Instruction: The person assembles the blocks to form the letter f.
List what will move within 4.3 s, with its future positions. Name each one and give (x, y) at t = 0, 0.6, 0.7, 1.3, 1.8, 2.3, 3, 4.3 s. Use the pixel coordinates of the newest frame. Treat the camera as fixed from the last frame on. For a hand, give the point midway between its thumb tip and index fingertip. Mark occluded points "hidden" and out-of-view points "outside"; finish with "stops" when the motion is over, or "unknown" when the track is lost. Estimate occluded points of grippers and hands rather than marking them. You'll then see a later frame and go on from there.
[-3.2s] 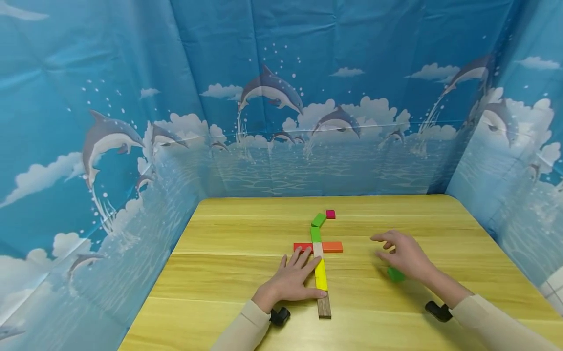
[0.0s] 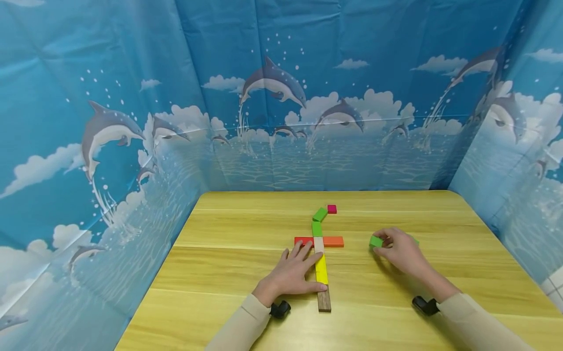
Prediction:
small green block: (376, 242) (366, 232) (364, 229) (358, 222) (352, 219) (350, 215) (345, 213) (343, 211)
right hand: (383, 242) (373, 231) (372, 230) (364, 222) (359, 218) (356, 215) (351, 213) (350, 211)

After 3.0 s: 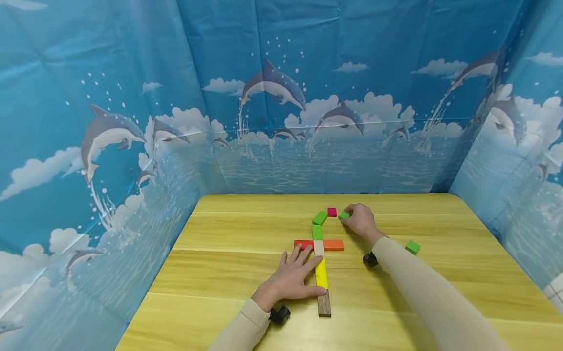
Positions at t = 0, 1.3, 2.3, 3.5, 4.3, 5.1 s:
right hand: (351, 215) (350, 214) (360, 215) (385, 222) (412, 226) (416, 240)

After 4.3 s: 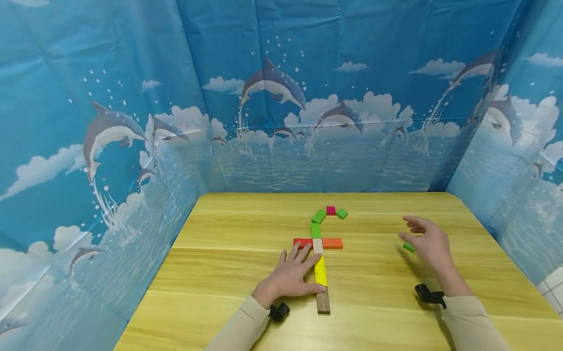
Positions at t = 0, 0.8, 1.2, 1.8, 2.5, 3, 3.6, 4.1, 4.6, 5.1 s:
small green block: (409, 247) (411, 244) (410, 244) (409, 246) (404, 242) (394, 238) (380, 232) (369, 230) (358, 227) (352, 224)
right hand: (410, 225) (414, 239) (415, 242) (413, 244) (405, 241) (396, 236) (383, 231) (374, 229) (363, 227) (357, 224)

